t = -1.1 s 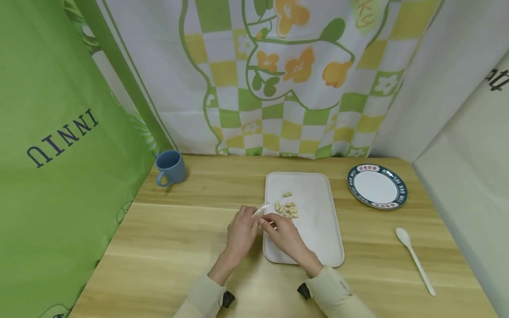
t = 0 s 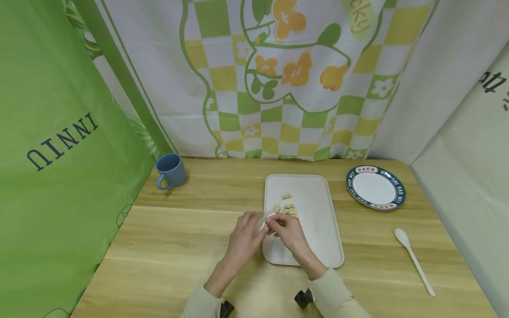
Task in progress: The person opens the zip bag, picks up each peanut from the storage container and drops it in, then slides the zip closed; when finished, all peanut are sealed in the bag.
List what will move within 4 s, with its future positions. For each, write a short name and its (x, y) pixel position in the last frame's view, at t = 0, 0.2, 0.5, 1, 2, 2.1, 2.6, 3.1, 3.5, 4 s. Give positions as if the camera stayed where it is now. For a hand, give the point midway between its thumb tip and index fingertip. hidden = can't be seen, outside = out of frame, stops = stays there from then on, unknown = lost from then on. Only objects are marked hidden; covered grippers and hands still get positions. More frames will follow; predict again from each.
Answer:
left hand: (269, 220) (269, 222) (271, 225) (271, 226) (269, 229) (268, 229) (265, 231) (255, 225) (267, 226) (279, 230)
right hand: (270, 220) (270, 221) (270, 222) (271, 225) (271, 225) (271, 226) (271, 226) (283, 227) stops

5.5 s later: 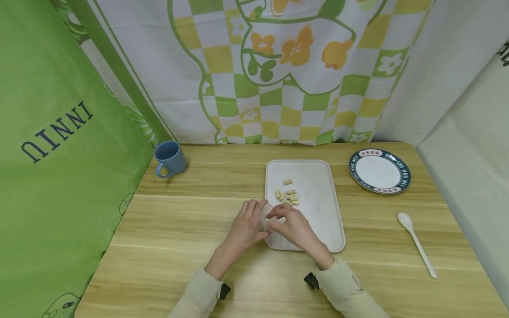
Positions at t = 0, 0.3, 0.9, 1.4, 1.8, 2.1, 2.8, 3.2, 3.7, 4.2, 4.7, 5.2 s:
clear plastic zip bag: (266, 217) (266, 217) (268, 218) (267, 219) (261, 215) (257, 213) (257, 212) (256, 211) (257, 208) stops
peanut in shell: hidden hidden hidden hidden hidden hidden (285, 200) (283, 202) (268, 198) (261, 204) hidden hidden
left hand: (272, 216) (273, 215) (276, 216) (275, 216) (269, 212) (266, 210) (265, 209) (265, 208) (267, 204) stops
right hand: (270, 220) (272, 220) (274, 218) (273, 219) (281, 198) (296, 198) (287, 205) (287, 206) (274, 195) (268, 200) (293, 177) (294, 180)

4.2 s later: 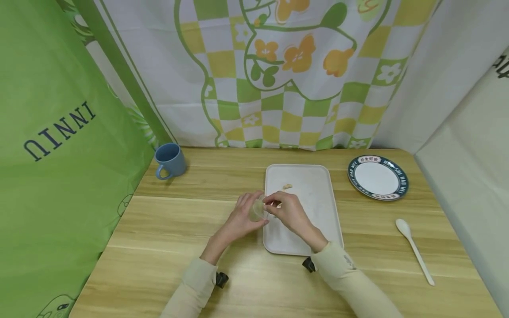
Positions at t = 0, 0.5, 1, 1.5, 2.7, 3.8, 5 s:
peanut in shell: (287, 186) (287, 186) (288, 185) (287, 185) (263, 208) hidden hidden
peanut in shell: hidden (290, 197) (290, 197) (290, 197) hidden (289, 197) (275, 194)
right hand: (268, 203) (293, 181) (294, 184) (292, 185) (266, 207) (296, 194) (281, 194)

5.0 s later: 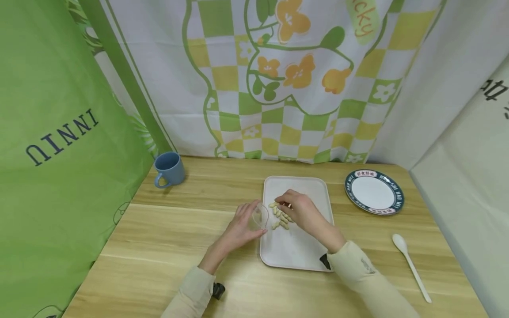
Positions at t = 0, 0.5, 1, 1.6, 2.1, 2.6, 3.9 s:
peanut in shell: (274, 204) (263, 216) hidden hidden hidden hidden hidden
right hand: (280, 204) (270, 215) (285, 199) (297, 219) (296, 221) (296, 216) (294, 205)

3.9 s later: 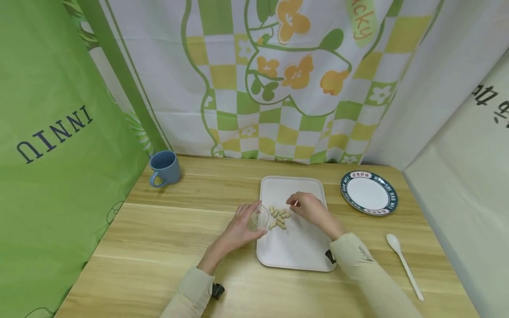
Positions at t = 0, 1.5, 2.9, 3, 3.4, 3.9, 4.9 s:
peanut in shell: (286, 215) (264, 213) hidden hidden hidden hidden hidden
peanut in shell: (282, 211) hidden (282, 209) (282, 205) (267, 212) hidden hidden
right hand: (292, 205) (270, 214) (288, 207) (287, 205) (273, 212) (273, 205) (285, 218)

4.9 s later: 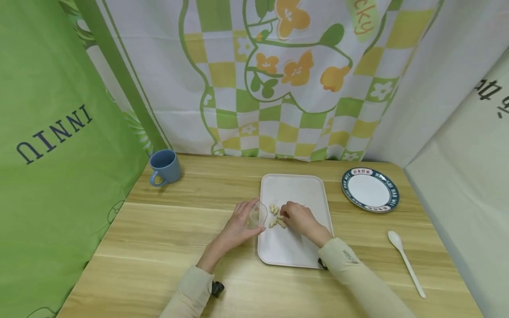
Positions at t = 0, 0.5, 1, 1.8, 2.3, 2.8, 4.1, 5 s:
peanut in shell: (280, 217) (276, 200) (259, 215) hidden hidden hidden hidden hidden
peanut in shell: (282, 223) (282, 223) (281, 223) (281, 222) (280, 219) (268, 208) hidden hidden
peanut in shell: (276, 211) (276, 211) (276, 211) (276, 211) (276, 211) hidden (276, 211) (266, 208)
right hand: (286, 216) (281, 201) (265, 213) (285, 222) (287, 218) (276, 208) (280, 211) (272, 207)

